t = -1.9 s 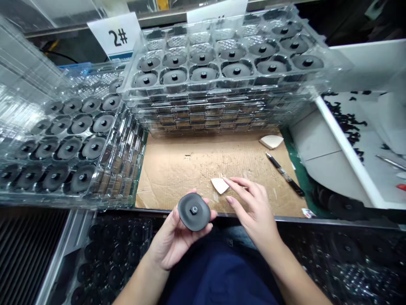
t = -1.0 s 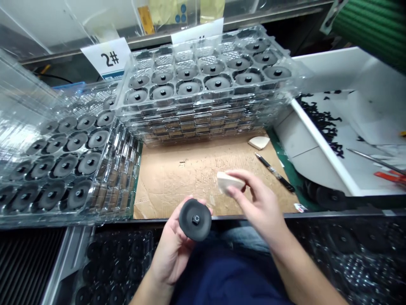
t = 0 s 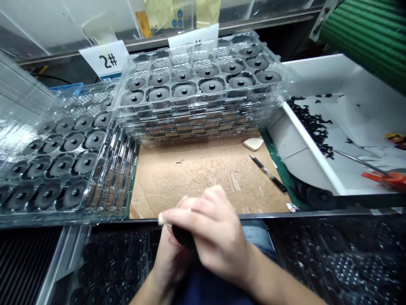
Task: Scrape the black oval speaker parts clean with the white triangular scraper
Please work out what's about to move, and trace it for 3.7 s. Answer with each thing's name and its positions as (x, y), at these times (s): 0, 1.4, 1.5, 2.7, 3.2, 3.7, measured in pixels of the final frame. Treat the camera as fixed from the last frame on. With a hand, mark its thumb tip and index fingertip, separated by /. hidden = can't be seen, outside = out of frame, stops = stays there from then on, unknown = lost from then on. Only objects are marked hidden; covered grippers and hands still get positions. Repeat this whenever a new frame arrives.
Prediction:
white triangular scraper: (162, 219) (178, 214) (186, 200) (205, 198) stops
black oval speaker part: hidden hidden (186, 227) (167, 234) (165, 232) (158, 159)
right hand: (195, 215)/(174, 213) (193, 211)/(177, 213) (196, 199)/(181, 202) (200, 225)/(190, 212) (171, 230)/(172, 223) (186, 151)/(186, 153)

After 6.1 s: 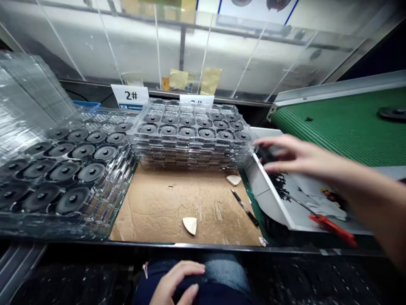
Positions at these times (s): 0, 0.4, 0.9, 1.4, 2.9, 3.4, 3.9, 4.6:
white triangular scraper: (190, 225) (190, 225) (188, 222) (181, 225) (210, 257) (202, 232) (190, 232) (172, 233)
black oval speaker part: (266, 155) (213, 254) (146, 220) (129, 222) (203, 232) (218, 227) (208, 218) (194, 208)
left hand: (194, 287)/(203, 273) (212, 294)/(226, 268) (144, 240)/(152, 221) (136, 241)/(148, 221) (193, 260)/(206, 250) (195, 256)/(205, 238) unknown
right hand: (263, 159)/(255, 143) (229, 286)/(198, 256) (190, 223)/(186, 214) (176, 226)/(172, 220) (211, 250)/(201, 242) (211, 238)/(194, 238) (204, 231)/(188, 231) (191, 240)/(179, 227)

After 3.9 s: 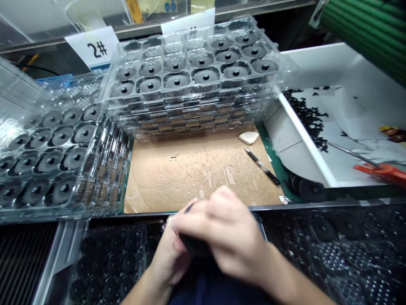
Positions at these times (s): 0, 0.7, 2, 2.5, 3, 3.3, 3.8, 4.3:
white triangular scraper: (190, 215) (165, 217) (232, 213) (217, 206) (198, 198) (207, 201) (180, 208) (184, 240)
black oval speaker part: (194, 226) (183, 209) (192, 232) (193, 258) (179, 224) (178, 215) (184, 221) (190, 228)
right hand: (205, 217)/(183, 217) (187, 230)/(170, 215) (234, 209)/(225, 203) (201, 231)/(181, 230) (203, 200)/(189, 198) (211, 198)/(204, 194) (191, 221)/(177, 210) (209, 239)/(183, 239)

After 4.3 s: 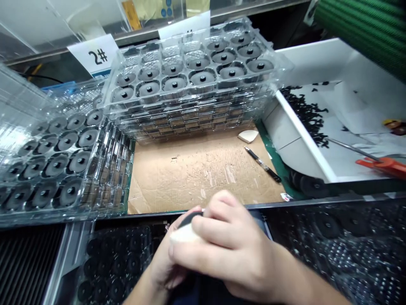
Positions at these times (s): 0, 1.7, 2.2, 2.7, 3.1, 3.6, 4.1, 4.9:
white triangular scraper: (184, 235) hidden (219, 224) (180, 236) (209, 233) (210, 203) (210, 188) (210, 188)
black oval speaker part: (191, 225) (179, 224) (194, 228) (194, 245) (188, 231) (197, 255) (180, 234) (204, 240)
left hand: (197, 239)/(200, 211) (169, 238)/(178, 201) (187, 239)/(191, 203) (196, 249)/(202, 211) (174, 247)/(187, 203) (202, 237)/(211, 233) (161, 223)/(194, 214) (212, 260)/(170, 216)
right hand: (207, 233)/(184, 234) (205, 285)/(198, 292) (222, 234)/(206, 214) (191, 242)/(172, 231) (217, 232)/(197, 229) (191, 230)/(175, 237) (221, 194)/(212, 187) (243, 230)/(239, 219)

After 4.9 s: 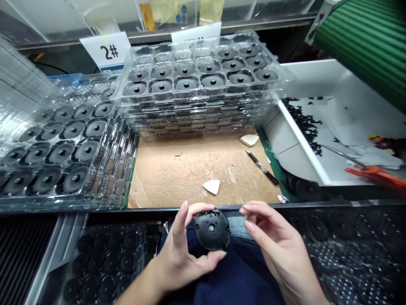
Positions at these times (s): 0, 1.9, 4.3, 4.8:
black oval speaker part: (212, 229) outside hidden hidden

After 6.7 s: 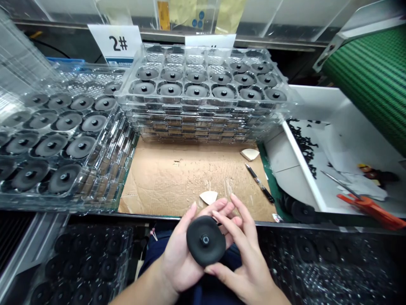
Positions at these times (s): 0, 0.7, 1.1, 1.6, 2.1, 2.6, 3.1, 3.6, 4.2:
white triangular scraper: (209, 197) (209, 197) (209, 197) (207, 190) (210, 205) (204, 240) (236, 235) (183, 224) (203, 206)
black oval speaker part: (206, 241) (203, 239) (196, 227) (173, 207) (194, 210) (200, 222) (213, 233) (202, 246) (171, 211)
left hand: (198, 203)/(225, 201) (190, 204)/(214, 202) (182, 225)/(197, 210) (161, 210)/(169, 195) (185, 214)/(188, 195) (205, 231)/(200, 202) (207, 246)/(207, 208) (197, 238)/(208, 226) (151, 214)/(168, 193)
right hand: (208, 267)/(215, 214) (201, 265)/(208, 215) (199, 254)/(202, 204) (209, 192)/(204, 186) (215, 212)/(206, 198) (215, 238)/(199, 230) (240, 239)/(223, 230) (209, 217)/(191, 217) (206, 206)/(202, 197)

